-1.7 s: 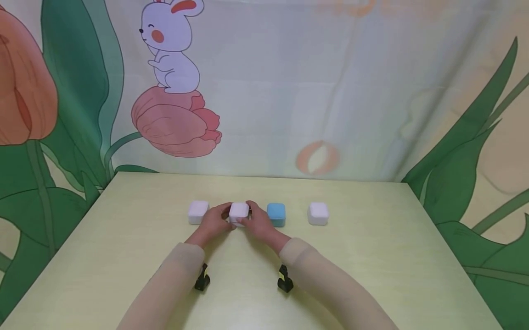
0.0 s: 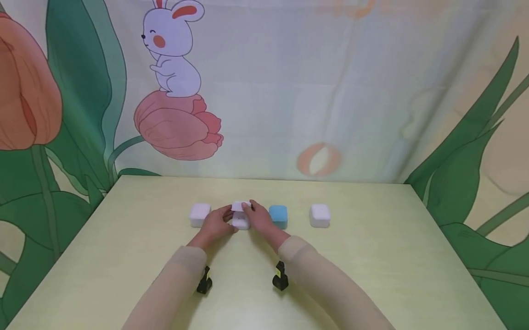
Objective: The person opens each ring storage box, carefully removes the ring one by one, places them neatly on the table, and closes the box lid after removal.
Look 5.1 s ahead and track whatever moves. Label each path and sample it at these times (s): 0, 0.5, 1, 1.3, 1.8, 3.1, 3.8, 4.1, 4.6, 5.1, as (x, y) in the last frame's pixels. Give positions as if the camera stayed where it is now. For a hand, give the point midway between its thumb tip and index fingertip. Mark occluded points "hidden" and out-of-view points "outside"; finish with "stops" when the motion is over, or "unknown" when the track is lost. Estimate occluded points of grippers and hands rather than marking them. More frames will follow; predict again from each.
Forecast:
right hand: (244, 197) (247, 201) (248, 203) (247, 204) (245, 212) stops

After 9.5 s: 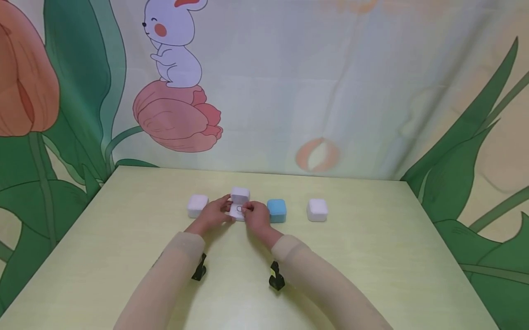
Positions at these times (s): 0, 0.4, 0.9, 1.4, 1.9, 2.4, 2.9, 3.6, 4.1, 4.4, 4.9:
silver ring: (240, 209) (243, 208) (240, 219) (238, 228) (234, 237) (233, 240) stops
right hand: (240, 204) (243, 203) (241, 214) (238, 223) (234, 231) (233, 233) (232, 231) (232, 232) (237, 226) (245, 204) (248, 189)

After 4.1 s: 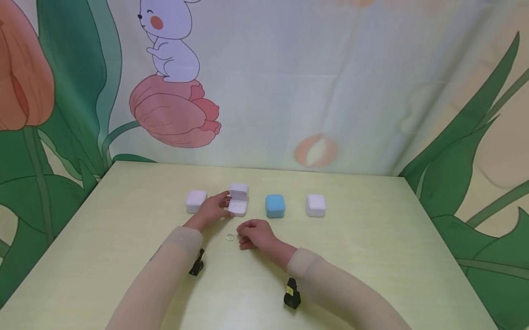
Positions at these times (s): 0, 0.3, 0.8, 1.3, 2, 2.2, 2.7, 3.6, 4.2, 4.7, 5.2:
right hand: (235, 222) (244, 200) (246, 185) (243, 181) (240, 182) (240, 183) (240, 184) (240, 190) (239, 192) (239, 195) (239, 202)

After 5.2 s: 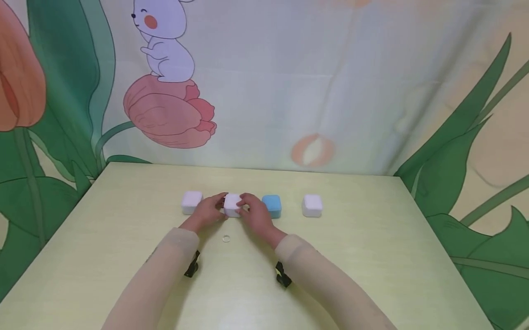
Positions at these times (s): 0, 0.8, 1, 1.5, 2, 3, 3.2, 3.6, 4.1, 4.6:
left hand: (226, 200) (224, 198) (221, 198) (214, 200) (209, 210) (257, 210) (258, 209) (259, 206) stops
right hand: (235, 203) (233, 203) (233, 202) (231, 200) (240, 203) (276, 204) (275, 203) (273, 200) (272, 199) (269, 199)

